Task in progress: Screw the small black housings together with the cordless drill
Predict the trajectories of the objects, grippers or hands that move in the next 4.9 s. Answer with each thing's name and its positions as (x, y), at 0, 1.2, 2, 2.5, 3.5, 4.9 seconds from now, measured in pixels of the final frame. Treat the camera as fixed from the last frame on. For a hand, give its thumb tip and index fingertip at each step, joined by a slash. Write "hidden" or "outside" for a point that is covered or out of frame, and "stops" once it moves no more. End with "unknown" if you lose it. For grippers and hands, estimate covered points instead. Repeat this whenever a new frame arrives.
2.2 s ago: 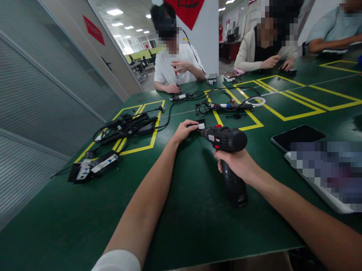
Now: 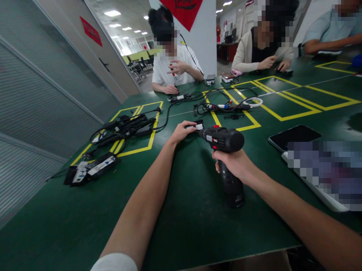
black cordless drill: (225, 157) (226, 156) (226, 156) (226, 157) (203, 173) (212, 183)
right hand: (212, 157)/(213, 157) (212, 157)/(213, 157) (212, 156)/(213, 157) (212, 156)/(213, 157) (208, 188)/(204, 156) (223, 122)/(217, 126)

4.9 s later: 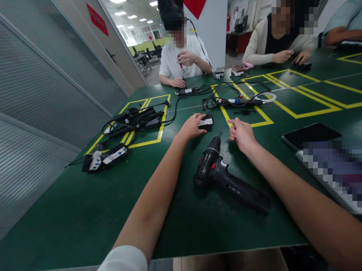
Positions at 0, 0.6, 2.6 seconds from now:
small black housing with white labels: (206, 122) (200, 121) (91, 222)
left hand: (206, 130)/(208, 115) (203, 125)/(205, 120) (135, 167)/(113, 150)
right hand: (235, 117)/(228, 121) (211, 122)/(210, 116) (208, 130)/(208, 125)

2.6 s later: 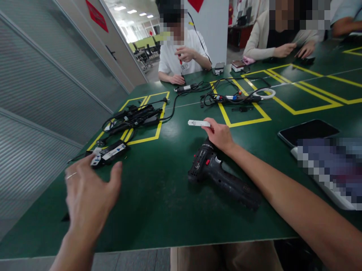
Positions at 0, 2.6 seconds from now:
left hand: (130, 162)/(109, 146) (104, 170)/(92, 164)
right hand: (204, 126)/(204, 121) (210, 116)/(204, 120)

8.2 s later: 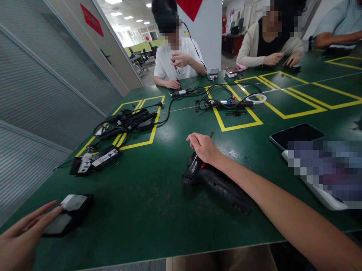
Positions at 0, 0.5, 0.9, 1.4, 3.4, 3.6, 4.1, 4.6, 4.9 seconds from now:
black cordless drill: (210, 178) (210, 178) (210, 178) (208, 177) (226, 153) (214, 156) (161, 164) (152, 156) (161, 159)
small black housing with white labels: (69, 214) (138, 167) (177, 141) (191, 128) (188, 131) (188, 131) (188, 131) (195, 128) (195, 129)
right hand: (190, 136)/(187, 143) (188, 136)/(186, 143) (192, 150)/(191, 142) (198, 157)/(200, 146) (207, 162)/(215, 133) (203, 177)/(215, 130) (176, 192)/(152, 158) (194, 128)/(199, 116) (196, 130)/(196, 120)

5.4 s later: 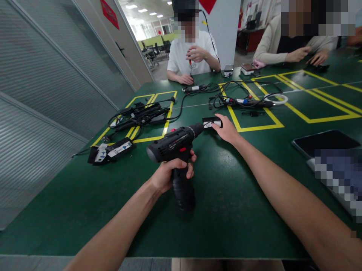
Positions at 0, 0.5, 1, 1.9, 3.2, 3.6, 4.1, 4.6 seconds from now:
left hand: (186, 165)/(193, 154) (187, 164)/(194, 154) (187, 165)/(195, 154) (188, 163)/(195, 155) (196, 160)/(198, 154) stops

